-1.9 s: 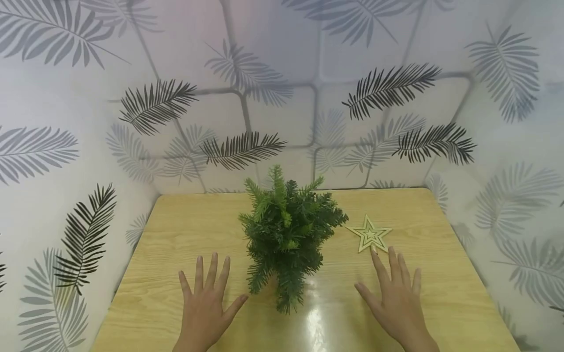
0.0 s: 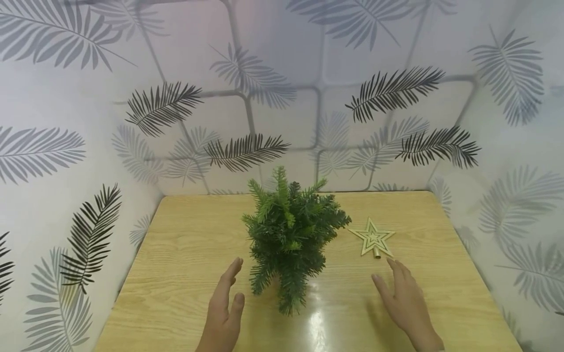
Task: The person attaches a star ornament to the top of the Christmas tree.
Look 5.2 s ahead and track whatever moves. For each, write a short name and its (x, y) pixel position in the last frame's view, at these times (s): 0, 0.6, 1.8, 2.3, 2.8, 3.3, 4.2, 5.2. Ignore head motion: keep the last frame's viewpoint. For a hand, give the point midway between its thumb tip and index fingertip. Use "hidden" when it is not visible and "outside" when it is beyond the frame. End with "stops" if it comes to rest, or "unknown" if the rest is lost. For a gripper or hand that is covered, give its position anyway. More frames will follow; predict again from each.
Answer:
gold star tree topper: (373, 239) (373, 239) (373, 239) (373, 239) (373, 239) (372, 237) (375, 238) (374, 221)
left hand: (246, 264) (247, 265) (253, 239) (262, 222) (275, 204) (284, 195) (287, 200) (283, 204)
right hand: (374, 258) (378, 260) (381, 251) (382, 246) (379, 244) (374, 240) (371, 248) (372, 229)

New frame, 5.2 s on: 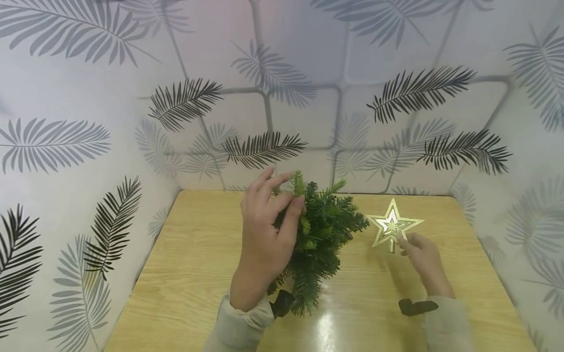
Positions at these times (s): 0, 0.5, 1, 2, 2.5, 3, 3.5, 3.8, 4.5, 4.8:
gold star tree topper: (393, 225) (401, 190) (394, 163) (339, 120) (320, 116) (308, 119) (301, 126) (304, 131) (300, 143) (303, 147)
right hand: (390, 234) (396, 209) (390, 185) (343, 148) (326, 146) (315, 151) (313, 159) (314, 163) (314, 170) (316, 176)

